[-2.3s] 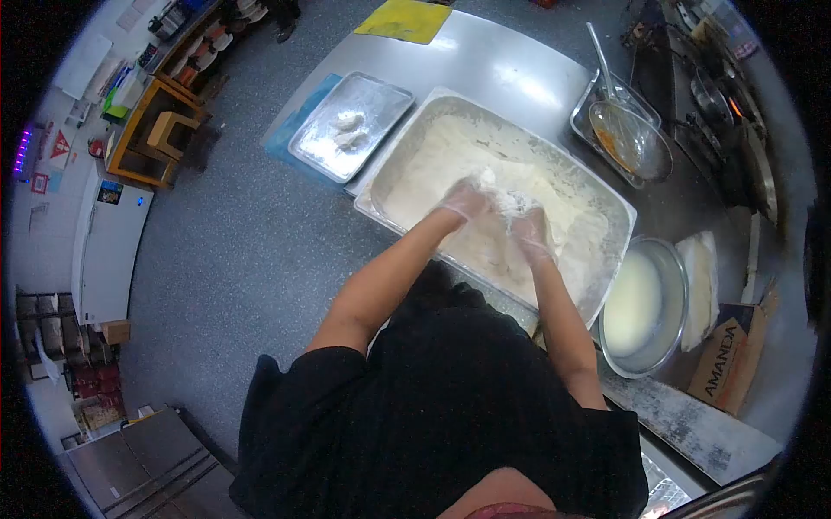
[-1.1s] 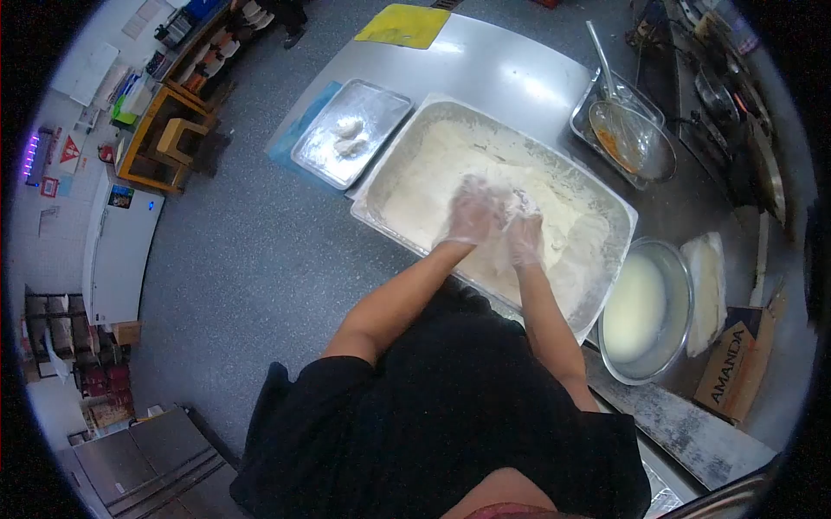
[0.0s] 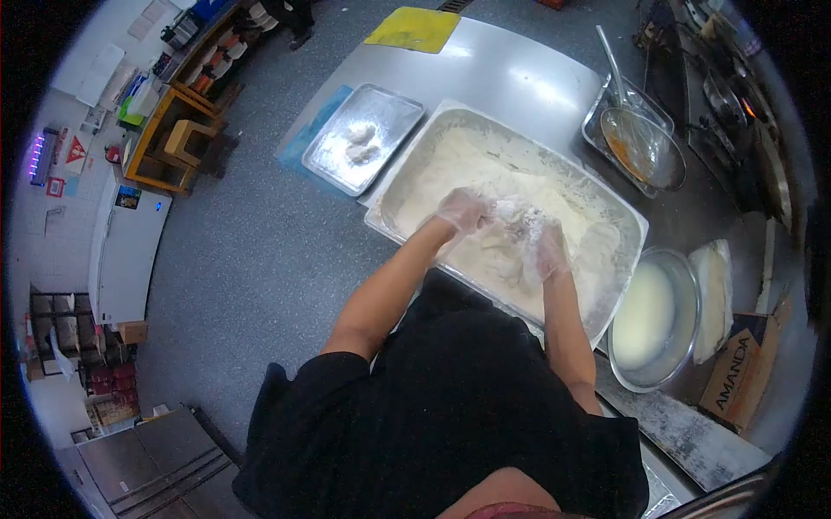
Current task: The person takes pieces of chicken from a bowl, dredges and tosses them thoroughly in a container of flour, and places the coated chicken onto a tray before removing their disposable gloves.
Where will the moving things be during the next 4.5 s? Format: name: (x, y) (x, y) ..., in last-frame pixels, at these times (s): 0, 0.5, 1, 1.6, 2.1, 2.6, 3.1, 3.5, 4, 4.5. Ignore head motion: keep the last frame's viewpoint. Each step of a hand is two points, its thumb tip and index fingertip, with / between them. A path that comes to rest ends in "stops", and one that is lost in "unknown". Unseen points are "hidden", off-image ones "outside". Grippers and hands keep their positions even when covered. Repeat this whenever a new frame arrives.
flour-coated chicken piece: (491, 208) (369, 132) (368, 140) (368, 140) hidden hidden hidden hidden hidden hidden
flour-coated chicken piece: (526, 224) (542, 215) (448, 127) (362, 104) hidden hidden hidden hidden hidden hidden
flour-coated chicken piece: hidden hidden hidden hidden hidden hidden (507, 201) (533, 214) (525, 201) (540, 208)
flour-coated chicken piece: hidden hidden hidden hidden hidden hidden (546, 244) (534, 221) (564, 229) (551, 218)
left hand: (490, 201)/(489, 205) (366, 123)/(368, 123) (324, 132)/(325, 133) (300, 141)/(303, 143) (368, 127)/(371, 126) (502, 243)/(502, 227) (495, 211)/(496, 201) (512, 210)/(517, 200) (523, 210)/(523, 202) (526, 212)/(529, 198)
right hand: (532, 209)/(521, 208) (540, 211)/(551, 212) (436, 118)/(449, 121) (360, 103)/(375, 104) (509, 230)/(543, 204) (552, 257)/(558, 254) (543, 246)/(552, 245) (539, 220)/(545, 217) (561, 220)/(562, 219) (562, 223)/(568, 213)

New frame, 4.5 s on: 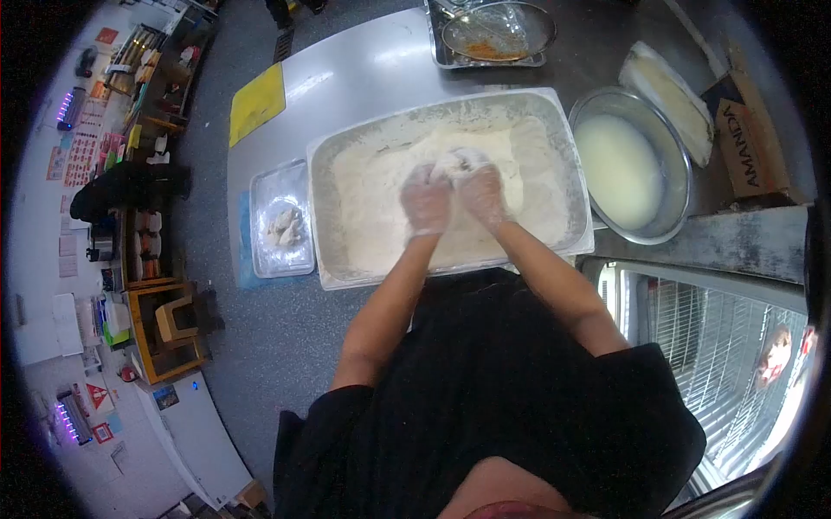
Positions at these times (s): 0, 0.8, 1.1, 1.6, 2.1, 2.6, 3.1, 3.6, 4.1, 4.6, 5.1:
flour-coated chicken piece: (430, 169) (254, 199) (242, 238) (222, 249) (222, 249) hidden hidden hidden hidden hidden hidden
flour-coated chicken piece: (462, 161) (493, 173) (470, 164) (279, 217) (286, 236) (286, 236) (286, 236) hidden hidden hidden hidden
flour-coated chicken piece: hidden hidden hidden hidden hidden hidden hidden (504, 156) (485, 168) (458, 170) (458, 170)
left hand: (436, 175)/(428, 163) (260, 197)/(263, 195) (262, 232)/(260, 232) (250, 260)/(251, 257) (263, 261)/(265, 258) (303, 211)/(299, 200) (445, 230)/(436, 219) (469, 208)/(454, 189) (431, 225)/(430, 218) (432, 178)/(434, 174) (427, 184)/(424, 170)
right hand: (467, 159)/(466, 147) (482, 157)/(475, 156) (454, 152)/(452, 148) (261, 218)/(269, 209) (273, 180)/(279, 168) (456, 178)/(471, 166) (514, 172)/(519, 166) (502, 156)/(500, 158) (484, 167)/(478, 169) (458, 169)/(463, 170) (445, 174)/(448, 171)

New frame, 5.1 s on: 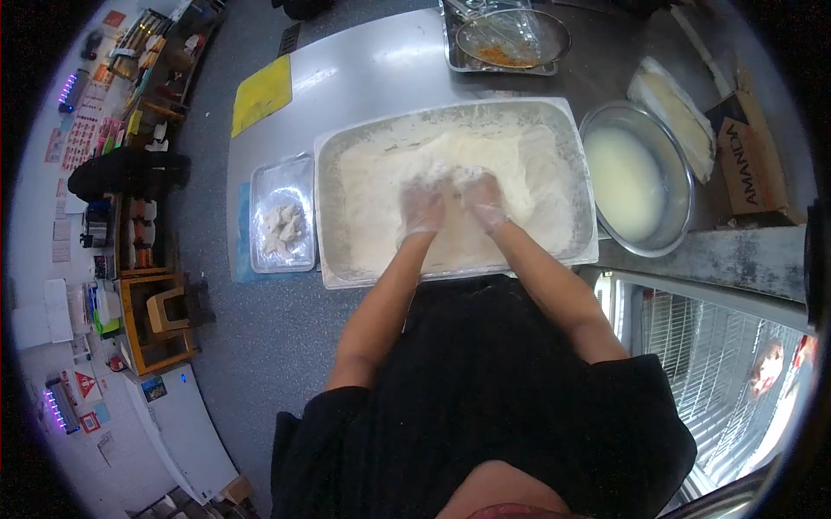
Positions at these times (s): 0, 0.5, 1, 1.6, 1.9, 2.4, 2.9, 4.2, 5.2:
flour-coated chicken piece: (430, 174) (440, 176) (440, 177) (445, 185) (440, 177) (360, 182) (270, 238) (275, 225) (275, 225)
flour-coated chicken piece: (467, 174) (476, 170) (470, 166) (472, 167) (476, 164) (483, 169) (404, 160) (252, 242) hidden
left hand: (436, 186)/(433, 171) (438, 192)/(438, 186) (435, 190)/(437, 172) (445, 197)/(442, 193) (442, 187)/(436, 186) (357, 187)/(358, 182) (266, 247)/(265, 245) (292, 206)/(293, 198) (411, 199)/(400, 188)
right hand: (455, 177)/(457, 174) (464, 177)/(462, 178) (465, 159)/(457, 157) (463, 168)/(462, 163) (466, 168)/(466, 163) (481, 171)/(484, 161) (423, 162)/(426, 150) (490, 164)/(499, 156) (486, 195)/(493, 189)

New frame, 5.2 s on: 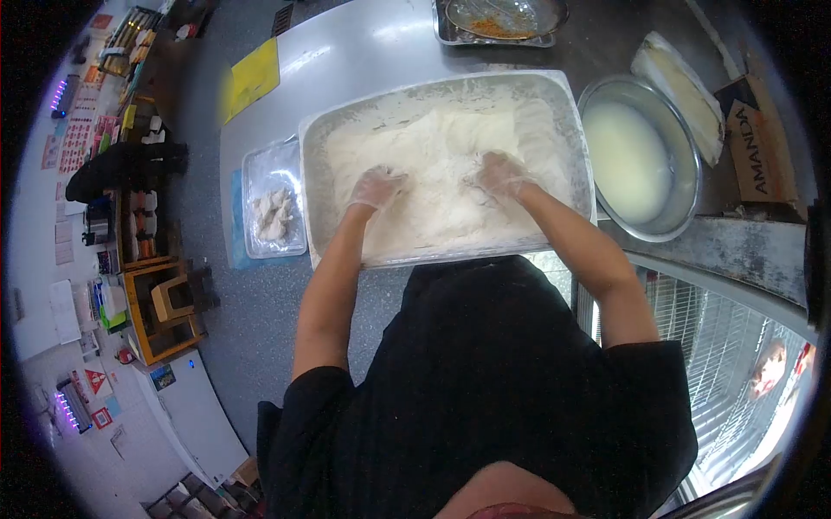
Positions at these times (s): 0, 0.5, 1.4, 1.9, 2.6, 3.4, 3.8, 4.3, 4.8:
flour-coated chicken piece: (396, 174) (404, 145) (412, 140) (414, 155) (257, 213) (266, 214) stops
flour-coated chicken piece: (478, 171) (482, 132) (468, 137) (473, 146) (469, 154) (260, 147) (256, 192) (252, 215) (252, 215)
left hand: (401, 178)/(389, 168) (414, 169)/(409, 164) (409, 149)/(403, 143) (399, 154)/(397, 156) (239, 211)/(241, 207) (224, 257)/(227, 256) (227, 269)/(230, 268) (229, 254)/(231, 252) (357, 185)/(354, 173)
right hand: (479, 173)/(487, 166) (484, 145)/(486, 146) (468, 144)/(472, 138) (476, 128)/(465, 127) (457, 157)/(452, 142) (241, 161)/(252, 149) (242, 190)/(249, 183) (235, 175)/(235, 175) (536, 173)/(546, 168)

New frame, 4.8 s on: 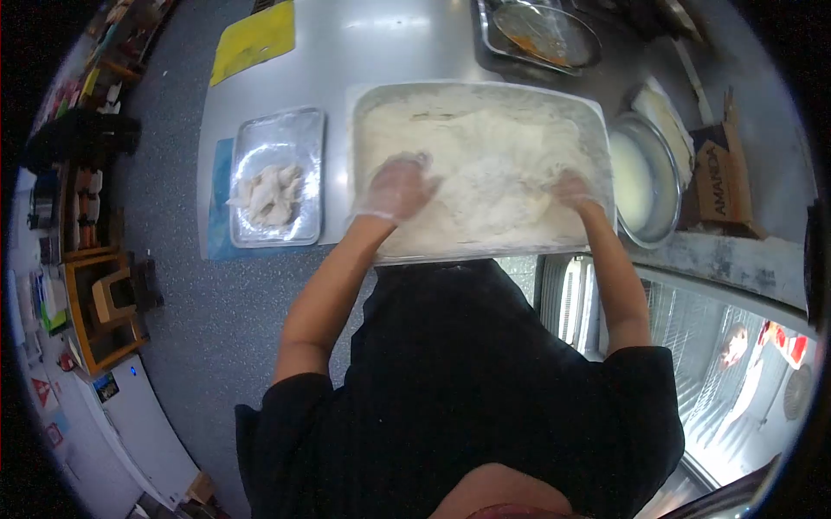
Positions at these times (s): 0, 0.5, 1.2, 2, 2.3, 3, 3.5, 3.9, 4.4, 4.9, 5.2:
flour-coated chicken piece: hidden (497, 180) (529, 161) (519, 160) (517, 162) (498, 165) (526, 139) (523, 136) (542, 136) (513, 102) (309, 119)
left hand: (430, 170)/(421, 156) (495, 198)/(473, 187) (506, 179)/(495, 148) (430, 168)/(419, 156) (436, 166)/(427, 159) (491, 149)/(485, 142) (462, 161)/(451, 154) (460, 169)/(445, 165) (456, 177)/(441, 174) (430, 203)/(424, 197) (427, 201)/(427, 192)
right hand: (551, 183)/(558, 180) (518, 189)/(519, 191) (550, 154)/(550, 154) (551, 161)/(554, 155) (540, 161)/(548, 151) (523, 156)/(523, 153) (548, 131)/(549, 131) (552, 132)/(547, 122) (567, 119)/(564, 118) (514, 67)/(513, 84) (305, 90)/(302, 81)

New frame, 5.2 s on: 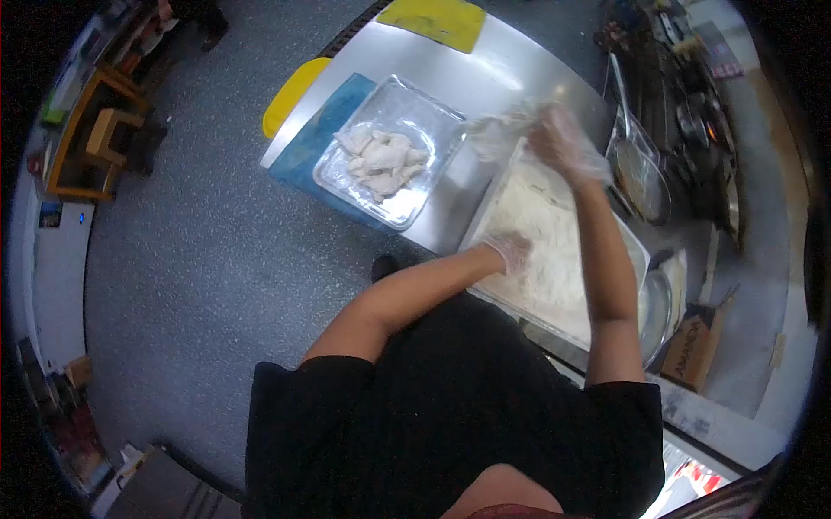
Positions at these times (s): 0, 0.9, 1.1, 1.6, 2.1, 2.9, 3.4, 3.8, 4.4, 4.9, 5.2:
flour-coated chicken piece: (491, 136) (396, 124) stops
left hand: (520, 260)/(519, 252) (517, 246)/(513, 246) (537, 240)/(535, 222) (551, 281)/(548, 255) (570, 278)/(540, 276) (576, 261)/(573, 241) (563, 301)/(553, 283) (573, 260)/(562, 249) (550, 243)/(544, 234) (555, 241)/(550, 232) (561, 240)/(557, 229)
right hand: (538, 128)/(537, 118) (585, 217)/(583, 207) (596, 257)/(598, 251) (570, 289)/(569, 288) (559, 302)/(557, 282) (599, 277)/(596, 265) (580, 275)/(579, 269) (609, 277)/(604, 269) (592, 273)/(589, 263) (600, 276)/(603, 273) (613, 274)/(612, 272)

